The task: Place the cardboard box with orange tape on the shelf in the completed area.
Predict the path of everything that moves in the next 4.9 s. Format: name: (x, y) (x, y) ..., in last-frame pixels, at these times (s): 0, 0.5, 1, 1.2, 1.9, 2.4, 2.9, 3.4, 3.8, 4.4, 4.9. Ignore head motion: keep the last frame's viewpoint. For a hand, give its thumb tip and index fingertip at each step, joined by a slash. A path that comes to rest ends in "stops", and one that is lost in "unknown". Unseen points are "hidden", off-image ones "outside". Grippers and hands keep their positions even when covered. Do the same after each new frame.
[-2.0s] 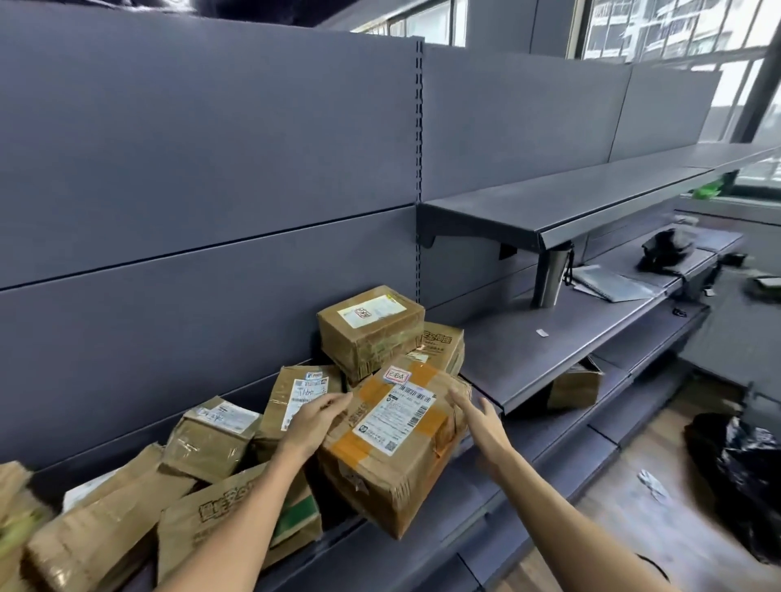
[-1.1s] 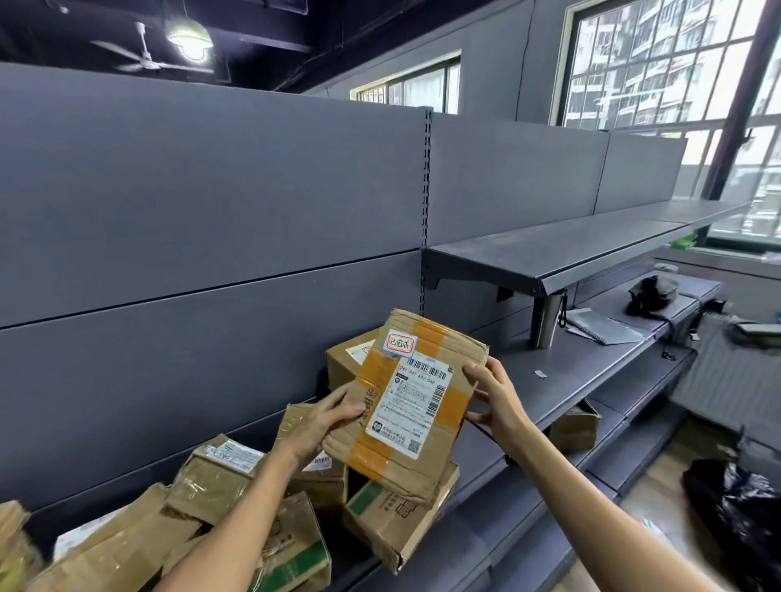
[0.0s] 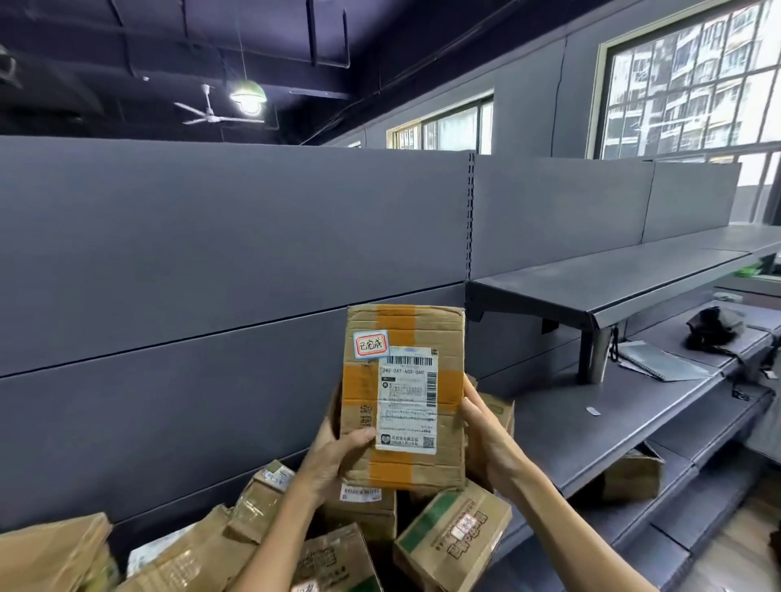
cardboard box with orange tape: (404, 398) (366, 376) (285, 440) (122, 551) hidden hidden hidden hidden hidden hidden hidden
left hand: (384, 437)/(363, 392) (334, 374)/(316, 329) (250, 436)/(178, 354) (40, 578)/outside unknown
right hand: (447, 394)/(448, 366) (397, 434)/(397, 359) (335, 479)/(310, 414) (202, 573)/(176, 483) unknown

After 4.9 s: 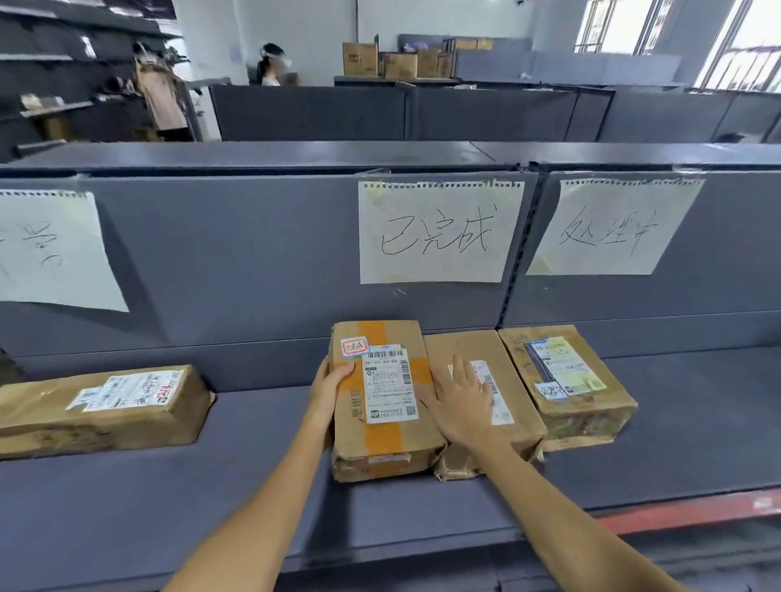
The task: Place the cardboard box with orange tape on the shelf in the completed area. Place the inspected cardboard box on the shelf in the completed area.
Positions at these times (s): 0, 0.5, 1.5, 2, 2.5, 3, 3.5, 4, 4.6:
left hand: (356, 367)/(352, 358) (349, 371)/(322, 357) outside outside outside outside outside outside outside
right hand: (417, 381)/(429, 356) (414, 388)/(437, 358) outside outside outside outside outside outside outside

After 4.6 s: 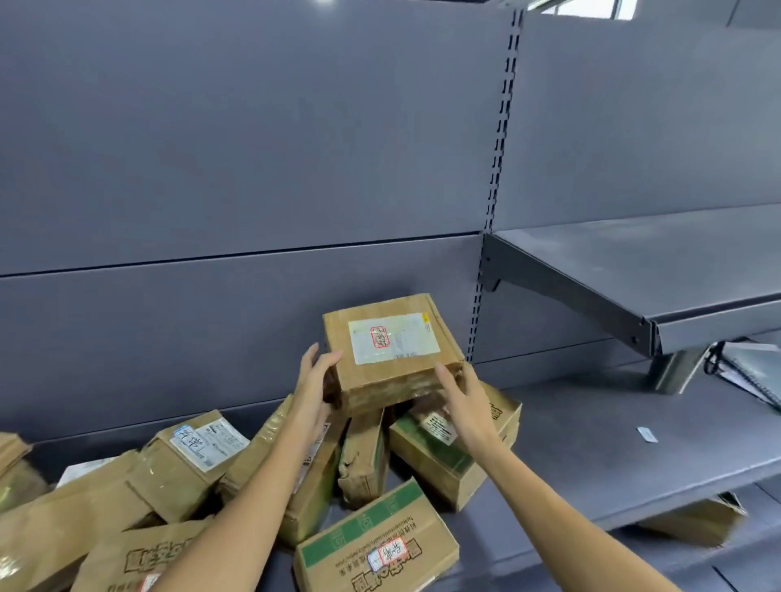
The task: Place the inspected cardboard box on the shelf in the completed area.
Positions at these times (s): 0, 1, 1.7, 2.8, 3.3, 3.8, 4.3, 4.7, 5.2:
cardboard box with white label and red sticker: (390, 350) (363, 350) (216, 323) hidden hidden hidden hidden hidden hidden
left hand: (342, 351)/(323, 344) (332, 295)/(323, 263) (140, 282)/(126, 245) unknown
right hand: (436, 359)/(455, 355) (405, 311)/(418, 270) (250, 368)/(254, 322) unknown

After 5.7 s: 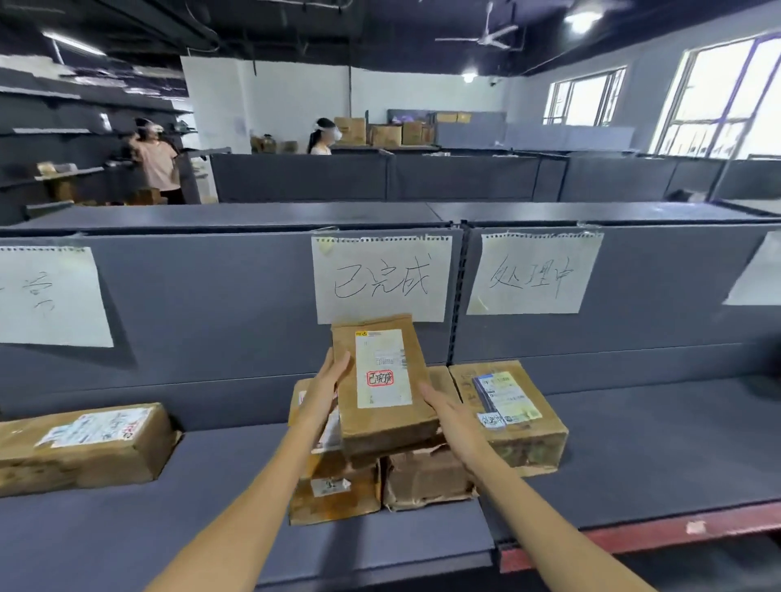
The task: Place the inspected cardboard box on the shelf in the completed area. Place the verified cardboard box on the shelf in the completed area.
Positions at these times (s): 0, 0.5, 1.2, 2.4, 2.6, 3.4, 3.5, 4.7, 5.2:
cardboard box with white label and red sticker: (383, 385) (433, 385) (434, 383) hidden hidden hidden hidden hidden hidden
left hand: (358, 348)/(357, 352) (404, 355)/(412, 366) (398, 340)/(373, 334) outside outside outside outside outside outside
right hand: (418, 381)/(410, 394) (472, 383)/(461, 399) (476, 368)/(477, 375) outside outside outside outside outside outside

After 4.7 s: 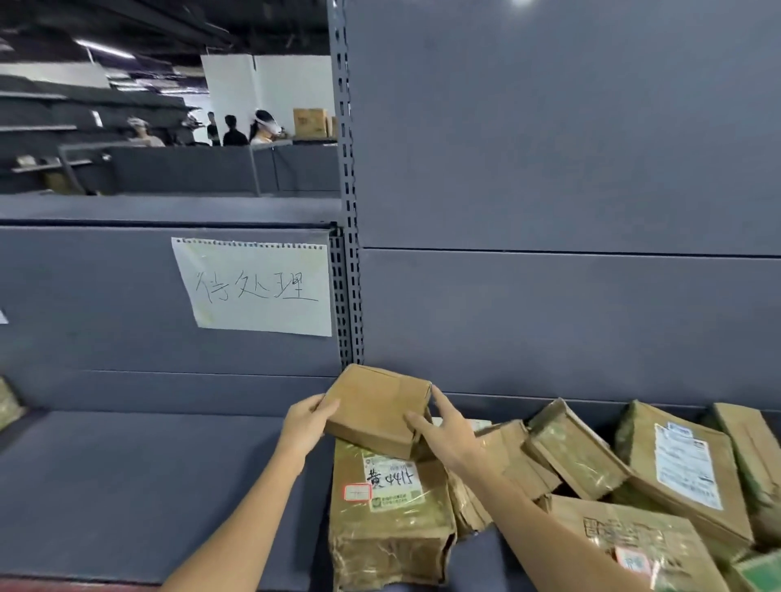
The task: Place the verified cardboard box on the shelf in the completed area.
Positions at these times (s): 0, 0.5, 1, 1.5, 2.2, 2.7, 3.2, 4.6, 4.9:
small flat cardboard box with blue sticker: (377, 410) (401, 355) (431, 338) (447, 353) (456, 359) (446, 386) (454, 323) (191, 379) outside
left hand: (335, 398)/(339, 399) (358, 345)/(360, 345) (380, 364)/(383, 328) (394, 342)/(387, 322) (404, 350)/(405, 324) (414, 333)/(414, 312) (407, 317)/(407, 312) (124, 412)/(96, 359) outside
right hand: (407, 412)/(419, 384) (444, 358)/(452, 327) (486, 356)/(484, 323) (503, 348)/(499, 339) (511, 359)/(514, 335) (506, 341)/(490, 355) (512, 346)/(505, 339) (271, 385)/(260, 364) outside

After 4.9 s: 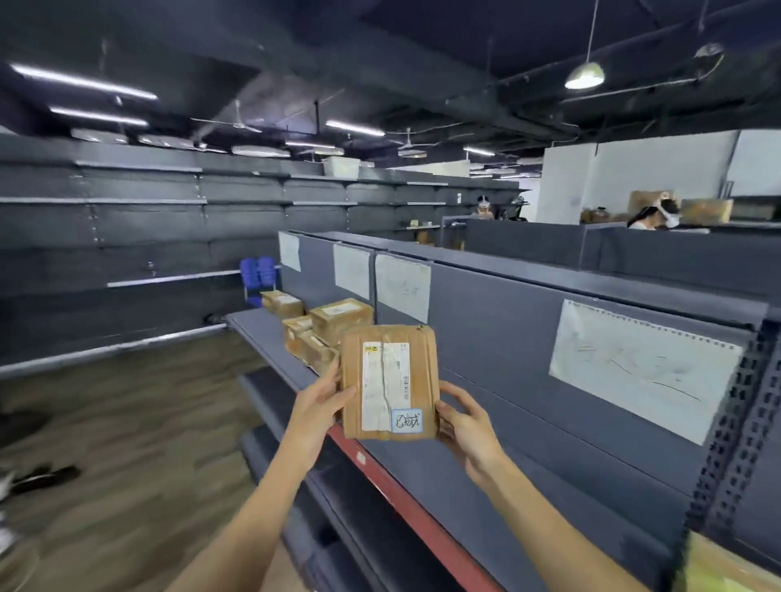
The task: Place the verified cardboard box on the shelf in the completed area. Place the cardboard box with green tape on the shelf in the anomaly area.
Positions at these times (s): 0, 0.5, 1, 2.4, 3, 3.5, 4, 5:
small flat cardboard box with blue sticker: (389, 382) (267, 352) (260, 304) (305, 275) (313, 305) (309, 302) (309, 302) hidden
left hand: (358, 388)/(350, 350) (246, 354)/(236, 332) (241, 304)/(237, 288) (307, 277)/(313, 271) (316, 302)/(323, 303) (317, 294)/(325, 295) (313, 279)/(332, 273) (379, 478)/(450, 488)
right hand: (438, 406)/(429, 387) (304, 368)/(303, 358) (286, 317)/(284, 313) (316, 276)/(328, 274) (316, 315)/(320, 319) (311, 303)/(326, 300) (312, 296)/(339, 297) (290, 591)/outside

